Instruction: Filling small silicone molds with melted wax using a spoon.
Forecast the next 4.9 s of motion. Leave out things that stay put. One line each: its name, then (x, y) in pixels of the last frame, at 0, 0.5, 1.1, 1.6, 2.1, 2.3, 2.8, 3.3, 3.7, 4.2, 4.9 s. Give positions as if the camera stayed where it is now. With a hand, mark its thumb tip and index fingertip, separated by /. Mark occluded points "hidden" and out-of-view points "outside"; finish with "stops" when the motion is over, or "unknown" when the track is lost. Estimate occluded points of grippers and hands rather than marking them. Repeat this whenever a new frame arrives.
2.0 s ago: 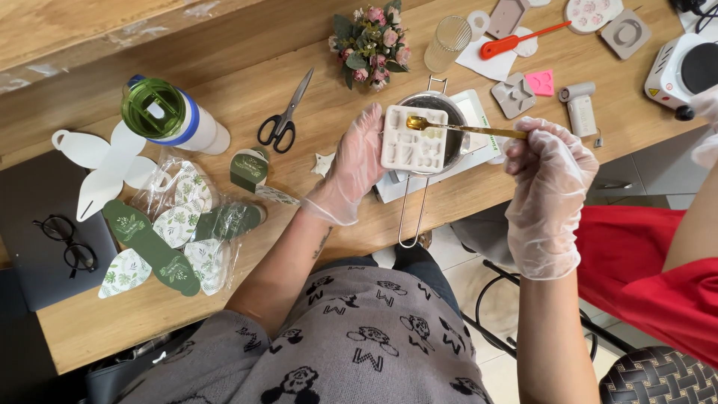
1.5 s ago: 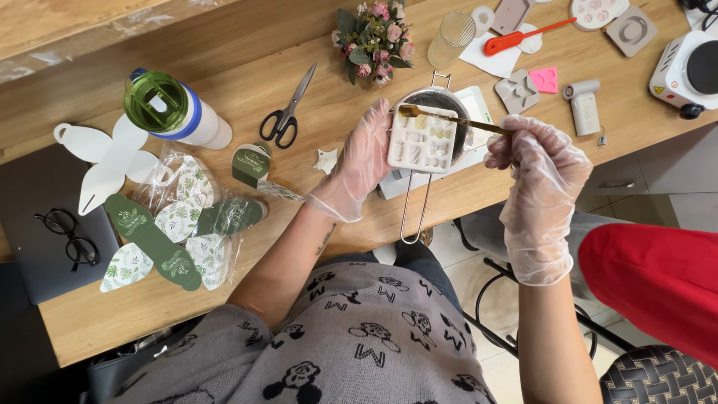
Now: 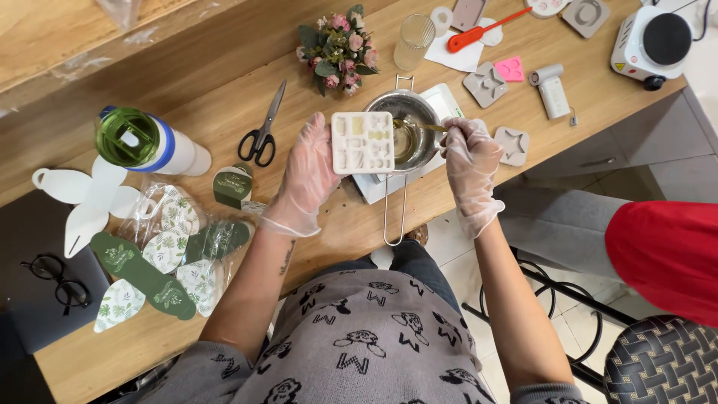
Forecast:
white square silicone mold: (362, 143) (354, 142) (398, 150) (402, 149) (401, 148) (401, 147) (406, 147) (359, 142) (337, 139) (380, 143) (404, 146)
long gold spoon: (426, 127) (428, 138) (446, 126) (440, 128) (434, 126) (432, 125) (436, 125) (433, 134) (416, 148) (455, 123) (436, 129)
left hand: (315, 112)/(352, 116) (303, 116)/(337, 115) (356, 118)/(388, 114) (363, 117)/(395, 113) (360, 116)/(392, 111) (362, 115)/(392, 109) (363, 106)/(398, 110) (311, 109)/(346, 113) (288, 114)/(317, 114) (340, 113)/(370, 113) (369, 113)/(399, 112)
right hand: (453, 127)/(443, 122) (475, 138)/(465, 129) (513, 130)/(503, 120) (502, 140)/(489, 129) (486, 139)/(476, 130) (485, 141)/(475, 131) (483, 145)/(478, 131) (469, 141)/(458, 130) (458, 144)/(449, 137) (523, 125)/(515, 116) (493, 137)/(482, 128)

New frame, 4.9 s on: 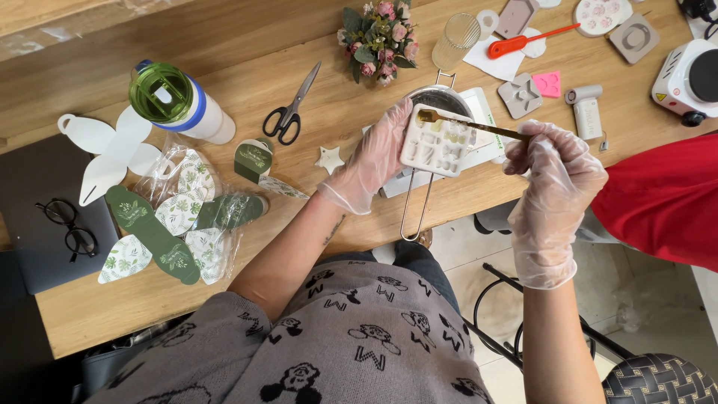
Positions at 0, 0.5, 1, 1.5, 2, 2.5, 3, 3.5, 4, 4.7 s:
white square silicone mold: (436, 140) (436, 139) (438, 143) (435, 141) (367, 126) (383, 128) (444, 144) (442, 143) (431, 140) (385, 132)
long gold spoon: (478, 126) (475, 121) (474, 123) (488, 115) (455, 130) (485, 133) (494, 124) (504, 119) (514, 116) (451, 142)
left hand: (407, 103)/(436, 105) (405, 102)/(435, 101) (408, 104)/(437, 103) (402, 103)/(433, 104) (319, 88)/(351, 93) (344, 96)/(369, 94) (414, 104)/(442, 105) (414, 104)/(442, 105) (399, 103)/(429, 99) (346, 96)/(378, 106)
right hand: (538, 141)/(527, 130) (539, 143)/(528, 133) (527, 144)/(514, 134) (548, 143)/(539, 127) (495, 139)/(486, 128) (542, 139)/(536, 131) (561, 142)/(548, 130) (577, 146)/(569, 134) (575, 139)/(571, 129) (494, 148)/(485, 138)

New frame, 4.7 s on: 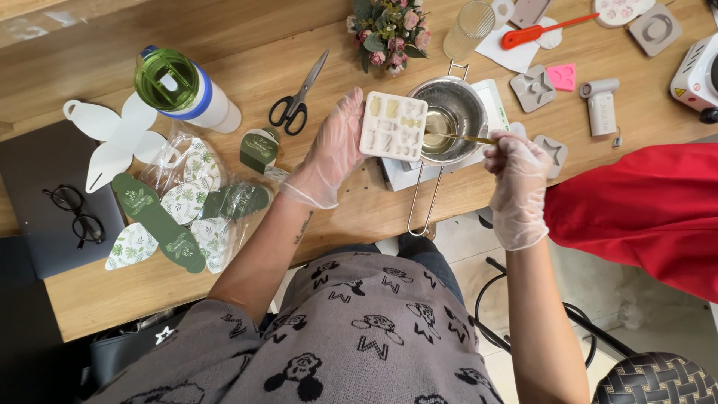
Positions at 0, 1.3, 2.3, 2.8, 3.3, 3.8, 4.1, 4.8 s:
white square silicone mold: (394, 126) (438, 135) (435, 129) (400, 119) (395, 115) (419, 122) stops
long gold spoon: (460, 137) (496, 118) (514, 142) (480, 127) (481, 136) (499, 127) (502, 126) (509, 124)
left hand: (356, 87)/(388, 99) (405, 97)/(438, 96) (398, 92)/(430, 98) (360, 84)/(391, 89) (353, 82)/(389, 93) (380, 86)/(411, 91) stops
right hand: (504, 145)/(496, 134) (569, 144)/(560, 127) (584, 176)/(578, 162) (520, 137)/(512, 127) (538, 144)/(533, 138) (568, 145)/(560, 134) (571, 146)/(562, 136) (579, 148)/(575, 135)

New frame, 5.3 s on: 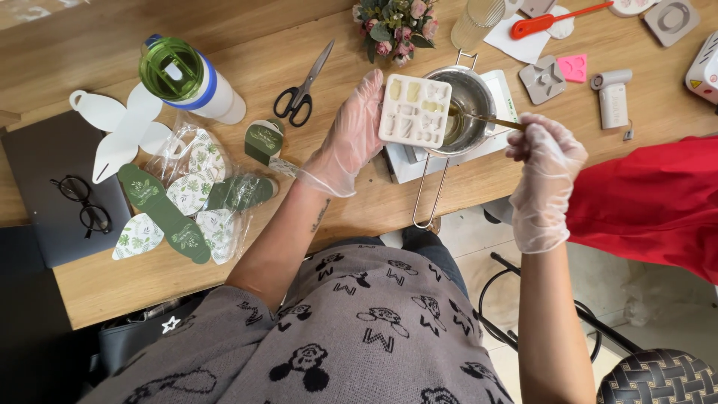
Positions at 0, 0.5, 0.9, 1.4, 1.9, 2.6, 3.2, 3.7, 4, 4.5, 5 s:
white square silicone mold: (415, 110) (399, 117) (382, 122) (362, 141) (326, 205) (274, 207) (299, 188) (304, 188) (303, 190) (310, 196) (311, 197)
long gold spoon: (488, 119) (468, 123) (435, 117) stops
left hand: (375, 76)/(410, 87) (356, 77)/(388, 86) (335, 87)/(368, 90) (303, 127)/(337, 117) (266, 202)/(294, 187) (223, 193)/(259, 179) (253, 176)/(283, 167) (269, 177)/(290, 173) (274, 179)/(290, 178) (284, 181)/(298, 189) (283, 183)/(297, 187)
right hand: (533, 127)/(525, 116) (505, 125)/(507, 111) (523, 113)/(535, 97) (451, 135)/(437, 120) (379, 212)/(359, 181) (305, 227)/(299, 199) (318, 205)/(317, 182) (323, 201)/(325, 183) (323, 202)/(326, 184) (325, 206)/(328, 190) (331, 208)/(334, 192)

